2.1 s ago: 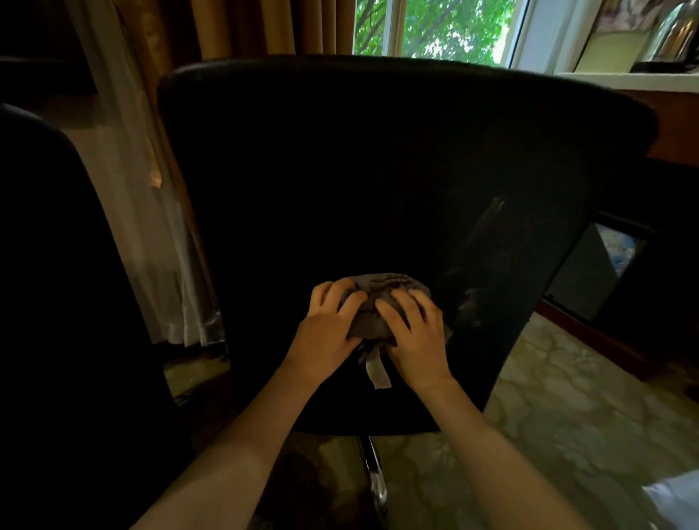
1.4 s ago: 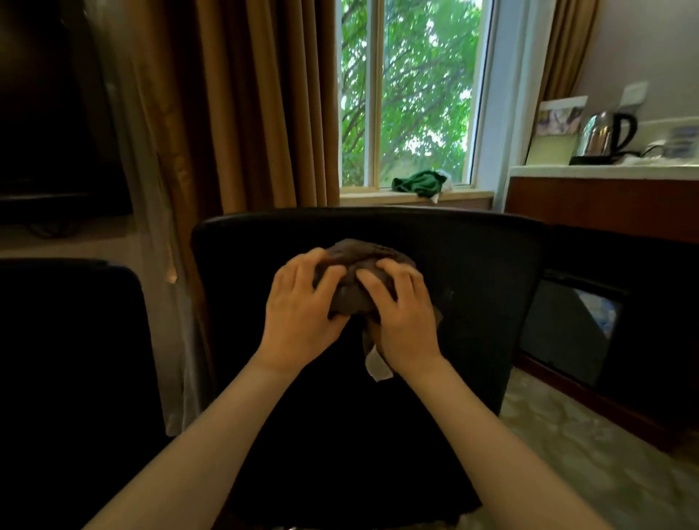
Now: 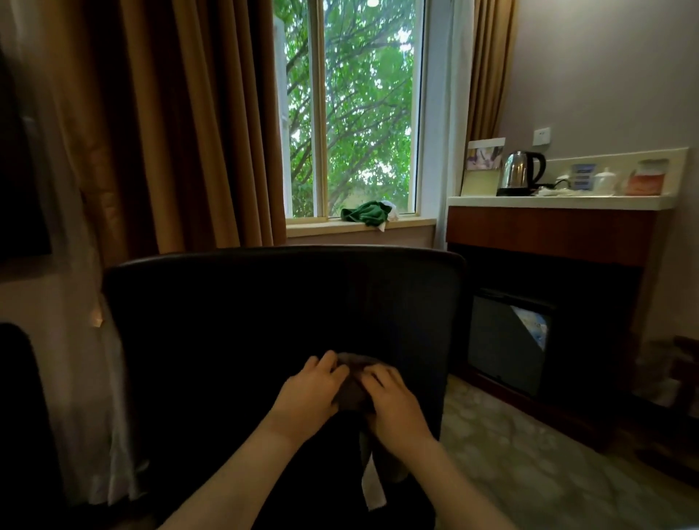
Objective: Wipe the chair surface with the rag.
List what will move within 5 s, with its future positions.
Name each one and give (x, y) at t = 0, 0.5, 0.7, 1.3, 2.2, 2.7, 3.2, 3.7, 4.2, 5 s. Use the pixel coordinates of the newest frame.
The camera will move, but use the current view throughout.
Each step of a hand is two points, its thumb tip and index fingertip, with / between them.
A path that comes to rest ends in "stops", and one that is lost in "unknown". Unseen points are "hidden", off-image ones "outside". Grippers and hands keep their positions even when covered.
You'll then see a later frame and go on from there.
grey rag with white tag: (358, 382) (423, 282) (410, 332) (480, 257) (415, 333) (393, 437) (412, 367) (388, 481) (393, 425) outside
left hand: (338, 389)/(351, 361) (381, 320)/(403, 291) (387, 341)/(400, 316) (430, 288)/(451, 265) (378, 360)/(396, 332) (360, 478)/(376, 440) (378, 403)/(395, 377) (373, 472)/(385, 442) (351, 467)/(377, 435) outside
right hand: (363, 390)/(352, 360) (431, 303)/(433, 274) (410, 348)/(408, 315) (478, 277)/(484, 247) (420, 362)/(419, 330) (403, 457)/(393, 426) (414, 386)/(420, 359) (389, 485)/(382, 446) (392, 440)/(402, 421) outside/(385, 527)

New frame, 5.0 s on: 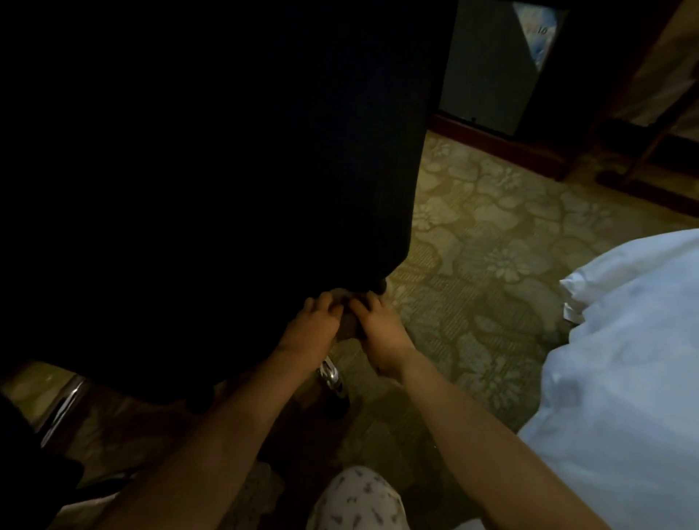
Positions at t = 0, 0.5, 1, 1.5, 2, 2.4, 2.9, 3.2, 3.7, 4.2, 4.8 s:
grey rag with white tag: (346, 316) (372, 265) (346, 335) (427, 236) (373, 276) (298, 335) (355, 283) (222, 314) (128, 411) (34, 345) hidden
left hand: (331, 326)/(339, 298) (344, 309)/(360, 282) (326, 347)/(333, 314) (346, 288)/(366, 258) (297, 341)/(311, 325) (270, 345)/(281, 319) (218, 362)/(236, 324) (163, 365)/(174, 331) (94, 522)/(82, 397) outside unknown
right hand: (361, 325)/(347, 292) (363, 289)/(375, 264) (353, 339)/(343, 314) (428, 248)/(443, 228) (367, 295)/(370, 271) (298, 351)/(297, 321) (346, 306)/(363, 281) (224, 352)/(230, 312) (162, 392)/(110, 358) (107, 331)/outside unknown

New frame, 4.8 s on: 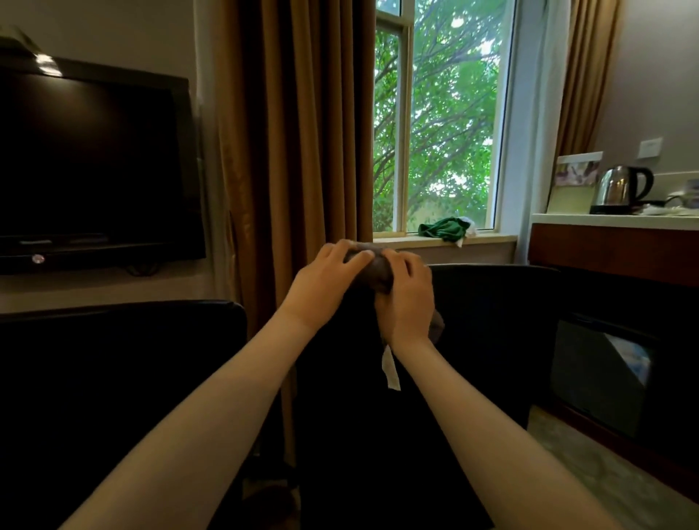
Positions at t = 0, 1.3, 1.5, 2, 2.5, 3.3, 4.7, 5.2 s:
grey rag with white tag: (377, 271) (473, 364) (514, 365) (550, 355) (585, 299) (683, 348) (575, 326) (535, 332)
left hand: (348, 280)/(368, 246) (449, 357)/(461, 329) (489, 356)/(497, 326) (528, 336)/(535, 311) (563, 280)/(568, 263) (658, 325)/(647, 312) (555, 322)/(543, 324) (522, 332)/(510, 338)
right hand: (381, 284)/(384, 255) (496, 363)/(473, 332) (543, 366)/(522, 332) (564, 353)/(554, 325) (596, 302)/(584, 279) (689, 346)/(677, 331) (572, 318)/(564, 312) (534, 325)/(519, 323)

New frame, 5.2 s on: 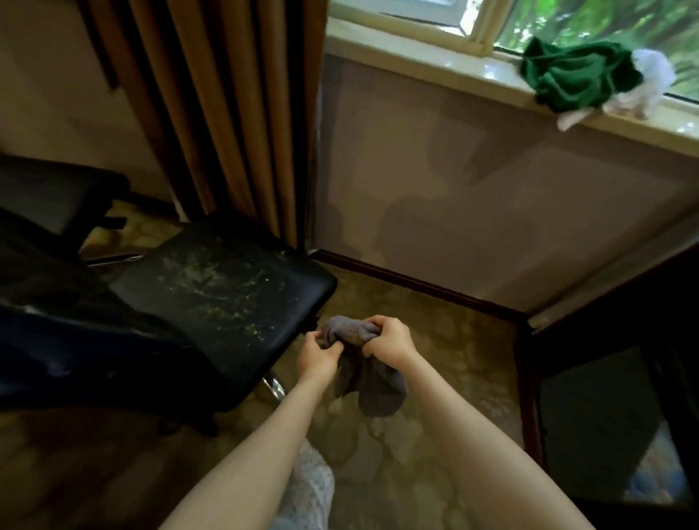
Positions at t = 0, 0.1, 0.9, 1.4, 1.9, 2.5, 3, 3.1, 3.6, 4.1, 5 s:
grey rag with white tag: (360, 355) (351, 339) (264, 266) (222, 261) (81, 227) outside outside outside outside outside (0, 286)
left hand: (338, 341)/(326, 332) (329, 328)/(317, 320) (241, 268)/(228, 270) (191, 263)/(171, 275) (78, 240)/(21, 252) (40, 332)/outside (67, 332)/(51, 327) (53, 335)/(46, 328) outside outside (90, 334)/outside
right hand: (364, 349)/(357, 327) (355, 331)/(348, 313) (267, 257)/(254, 247) (222, 254)/(196, 244) (80, 217)/(69, 212) outside (29, 292)/outside (38, 277)/outside (33, 294)/outside (54, 310)/outside (44, 289)/outside

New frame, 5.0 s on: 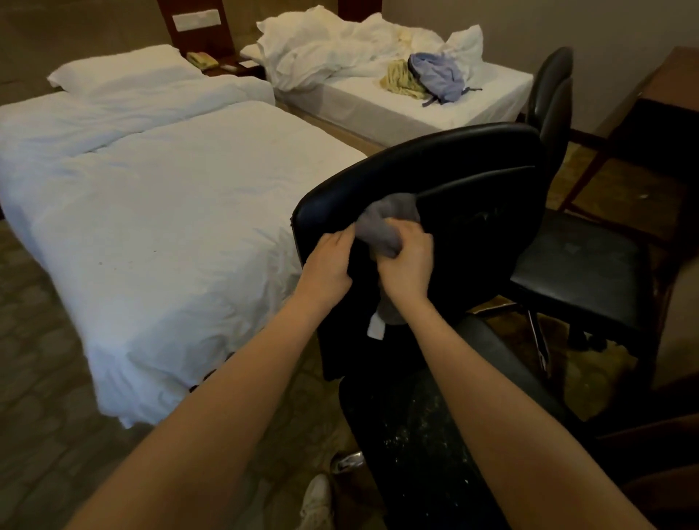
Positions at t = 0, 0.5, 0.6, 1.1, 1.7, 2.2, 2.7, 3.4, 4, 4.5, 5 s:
grey rag with white tag: (384, 226) (374, 283) (378, 285) (403, 234) (439, 230) (450, 265) (464, 252) (473, 187) (468, 203) (508, 214) (507, 229)
left hand: (344, 265)/(353, 224) (340, 262)/(352, 230) (342, 260)/(355, 231) (377, 253)/(376, 212) (401, 243)/(416, 202) (407, 226)/(419, 198) (399, 233)/(409, 219) (415, 213)/(421, 205) (440, 214)/(445, 200) (472, 205)/(482, 190) (480, 207)/(486, 189)
right hand: (382, 244)/(385, 224) (372, 308)/(371, 285) (378, 307)/(374, 287) (391, 255)/(406, 231) (429, 236)/(446, 220) (446, 267)/(458, 262) (461, 255)/(471, 243) (479, 187)/(486, 178) (463, 213)/(475, 199) (507, 216)/(513, 210) (510, 233)/(518, 223)

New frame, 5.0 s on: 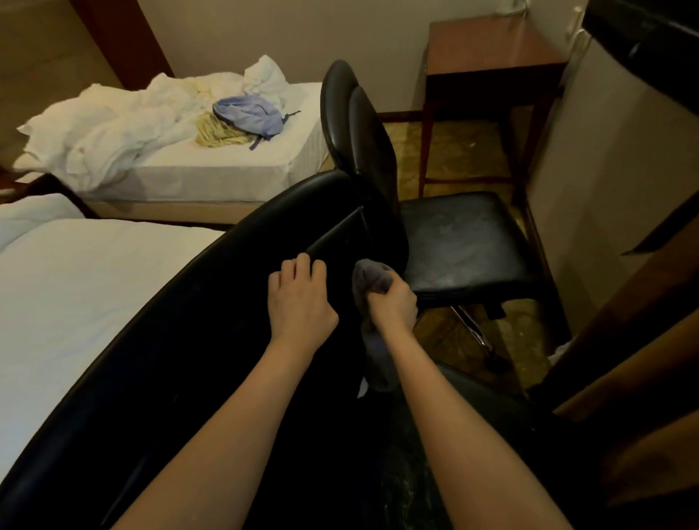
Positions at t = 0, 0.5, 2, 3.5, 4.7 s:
grey rag with white tag: (370, 286) (351, 227) (230, 290) outside (362, 295)
left hand: (321, 295)/(318, 268) (320, 286)/(320, 283) (124, 333)/(149, 294) (86, 387)/(121, 346) (324, 305)/(333, 260)
right hand: (375, 292)/(378, 272) (353, 232)/(359, 218) (227, 301)/(226, 265) outside (359, 310)/(372, 281)

